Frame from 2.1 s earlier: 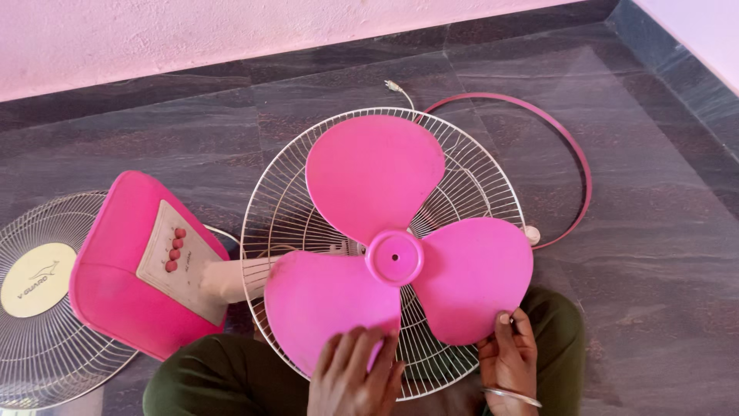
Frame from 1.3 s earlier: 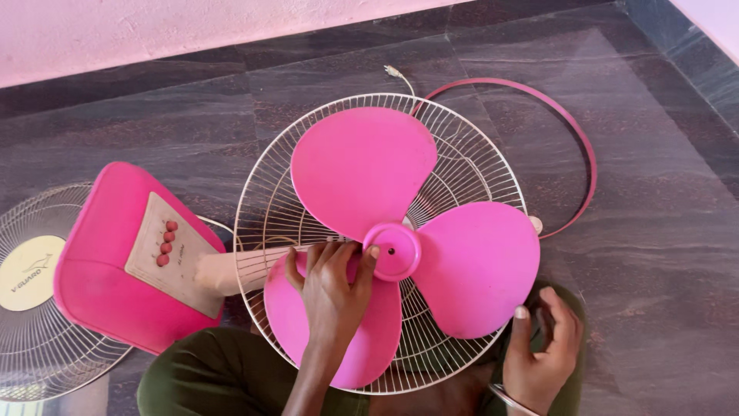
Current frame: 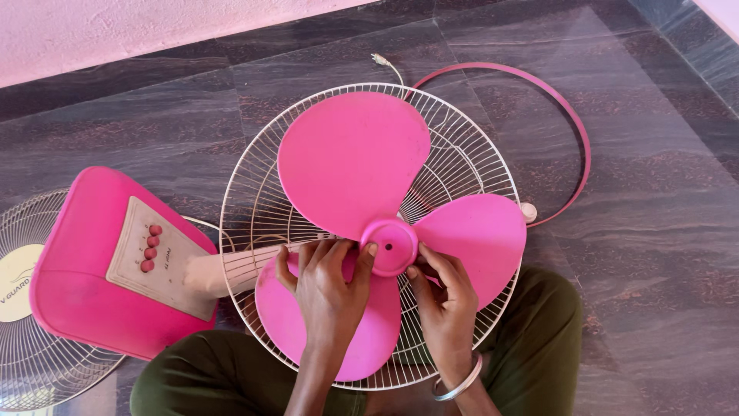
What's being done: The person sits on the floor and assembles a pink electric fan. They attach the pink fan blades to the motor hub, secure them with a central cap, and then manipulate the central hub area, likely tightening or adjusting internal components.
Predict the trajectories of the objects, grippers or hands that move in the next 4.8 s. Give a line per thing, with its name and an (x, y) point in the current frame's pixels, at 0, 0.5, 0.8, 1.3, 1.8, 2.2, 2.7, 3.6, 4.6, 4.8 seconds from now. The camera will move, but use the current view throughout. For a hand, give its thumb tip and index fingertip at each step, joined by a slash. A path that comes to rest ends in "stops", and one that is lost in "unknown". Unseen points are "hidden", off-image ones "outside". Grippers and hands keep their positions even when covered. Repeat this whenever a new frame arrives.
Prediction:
pink three-blade fan propeller: (388, 246) (390, 248) (390, 246) (389, 238) (385, 232) (385, 231) (383, 234) stops
left hand: (374, 246)/(358, 247) (376, 247)/(359, 241) (376, 245)/(359, 241) (376, 238)/(358, 245) (374, 229)/(355, 233) (373, 232)/(356, 235) (371, 236)/(353, 243) (372, 239)/(355, 244) (376, 242)/(348, 235) (372, 239)/(349, 235)
right hand: (409, 271)/(419, 240) (410, 270)/(420, 244) (411, 268)/(420, 243) (406, 260)/(417, 230) (414, 238)/(416, 225) (412, 240)/(413, 226) (411, 239)/(412, 226) (405, 237)/(412, 232) (399, 229)/(407, 224) (399, 232)/(407, 227)

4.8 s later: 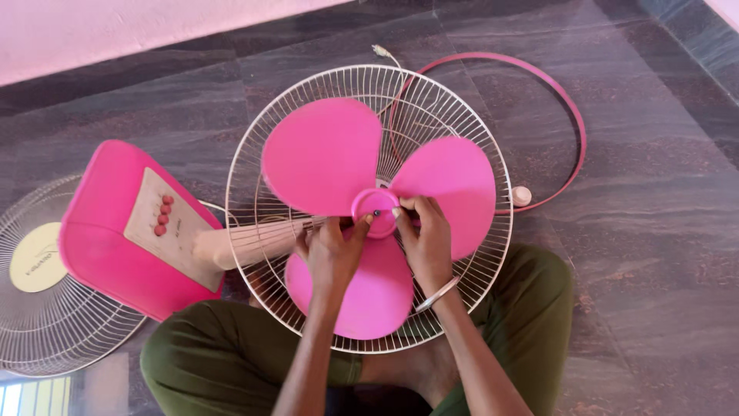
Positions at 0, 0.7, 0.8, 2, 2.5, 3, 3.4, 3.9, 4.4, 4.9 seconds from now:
pink three-blade fan propeller: (376, 213) (371, 219) (370, 217) (364, 170) (362, 171) (363, 182) (366, 187) stops
pink table fan body with white rear grille: (261, 242) (246, 253) (244, 252) (246, 239) (241, 243) (236, 251) (238, 253) (240, 253) (243, 248) (245, 249)
left hand: (370, 219)/(349, 216) (369, 238)/(360, 219) (372, 243)/(359, 213) (295, 290)/(282, 271) (282, 289)/(256, 270) (355, 177)/(350, 173) (367, 178)/(358, 178) (362, 178)/(357, 180) (368, 181)/(359, 184) (362, 177)/(361, 182)
right hand: (395, 210)/(403, 206) (389, 237)/(391, 198) (385, 235)/(386, 199) (369, 196)/(380, 155) (367, 201)/(378, 158) (379, 207)/(376, 167) (385, 206)/(381, 177) (366, 239)/(350, 231) (452, 176)/(456, 139) (394, 377)/(384, 376)

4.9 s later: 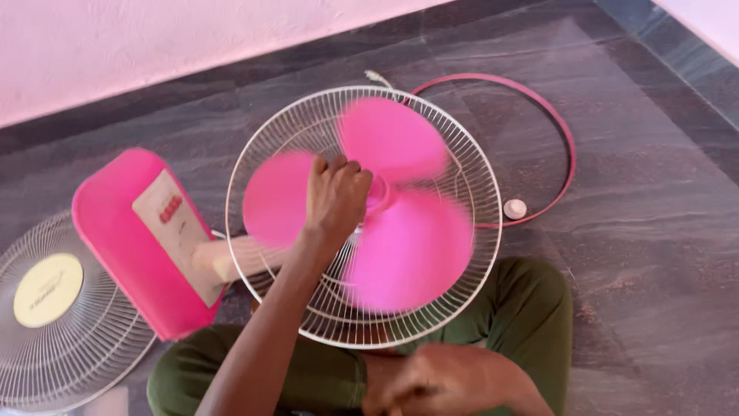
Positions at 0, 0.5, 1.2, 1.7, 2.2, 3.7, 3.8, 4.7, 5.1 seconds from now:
pink three-blade fan propeller: (373, 194) (376, 193) (381, 214) (379, 217) (371, 218) (374, 224) (376, 225) (376, 229) (377, 231)
left hand: (364, 181)/(363, 186) (360, 190)/(364, 195) (368, 209)/(370, 206) (375, 213)/(372, 213) (362, 234)/(348, 216) (354, 240)/(335, 214) (369, 248)/(341, 220) (365, 264)/(343, 234) (370, 262)/(348, 230)
right hand: (405, 377)/(394, 377) (437, 234)/(446, 202) (459, 226)/(486, 189) (390, 242)/(399, 204) (382, 248)/(386, 208) (407, 317)/(414, 277) (418, 311)/(419, 279) (423, 276)/(432, 240) (386, 329)/(391, 285)

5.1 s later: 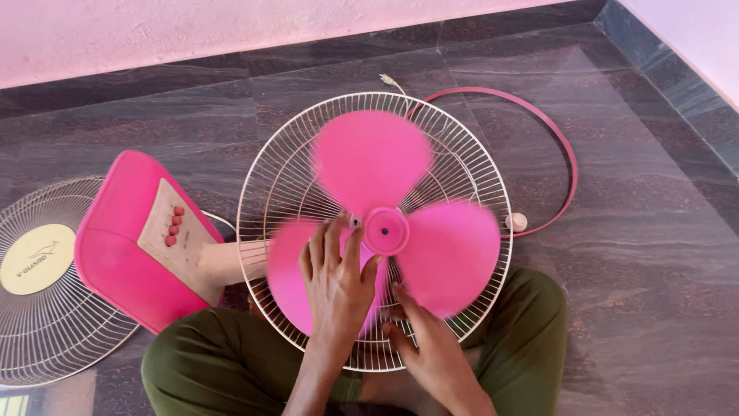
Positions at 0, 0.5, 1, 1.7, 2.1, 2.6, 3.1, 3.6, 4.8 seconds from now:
left hand: (375, 261)/(357, 228) (381, 257)/(363, 229) (387, 246)/(379, 239) (380, 240)/(375, 244) (384, 238)/(379, 243) (376, 231)/(368, 233) (380, 234)/(374, 234) (377, 234)/(376, 231) (372, 235)/(373, 229)
right hand: (387, 329)/(395, 286) (398, 334)/(392, 296) (404, 324)/(434, 280) (427, 305)/(466, 264) (401, 338)/(403, 308) (378, 378)/(372, 359) (407, 327)/(423, 285) (432, 304)/(476, 261) (444, 281)/(458, 260)

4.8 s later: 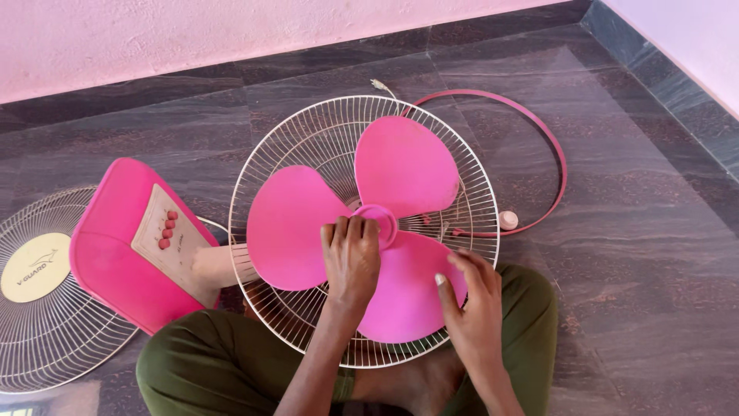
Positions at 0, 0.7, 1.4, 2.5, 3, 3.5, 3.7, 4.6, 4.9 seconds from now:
left hand: (368, 235)/(370, 228) (260, 264)/(229, 254) (276, 269)/(271, 261) (270, 264)/(268, 256) (384, 260)/(359, 204) (379, 252)/(364, 200) stops
right hand: (439, 278)/(453, 257) (459, 264)/(453, 259) (466, 263)/(459, 255) (461, 257)/(460, 250) (404, 224)/(407, 220) (400, 220)/(406, 225) (401, 221)/(407, 225) (402, 221)/(407, 225) (403, 226)/(408, 232)

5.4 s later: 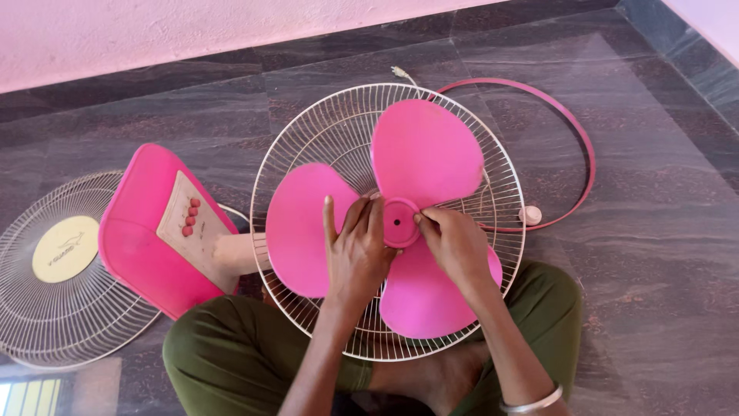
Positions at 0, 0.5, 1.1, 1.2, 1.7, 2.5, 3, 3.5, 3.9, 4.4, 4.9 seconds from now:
pink three-blade fan propeller: (397, 222) (397, 218) (520, 194) (548, 192) (610, 175) (589, 179) (573, 184) (574, 199) stops
pink table fan body with white rear grille: (261, 251) (261, 251) (261, 251) (261, 251) (261, 251) (261, 251) (261, 251) (261, 251) (289, 250) stops
left hand: (395, 250)/(377, 196) (396, 248)/(377, 195) (505, 221)/(511, 159) (534, 218)/(541, 156) (596, 192)/(608, 142) (582, 182)/(581, 153) (559, 194)/(558, 160) (584, 179)/(594, 144) (426, 216)/(403, 177) (410, 216)/(402, 192) (410, 217)/(401, 194)
right hand: (416, 217)/(423, 223) (418, 213)/(426, 218) (546, 193)/(545, 193) (576, 190)/(577, 191) (632, 175)/(635, 178) (605, 178)/(606, 183) (588, 179)/(589, 184) (600, 166)/(600, 158) (427, 211)/(435, 186) (413, 227)/(429, 189) (415, 227)/(427, 192)

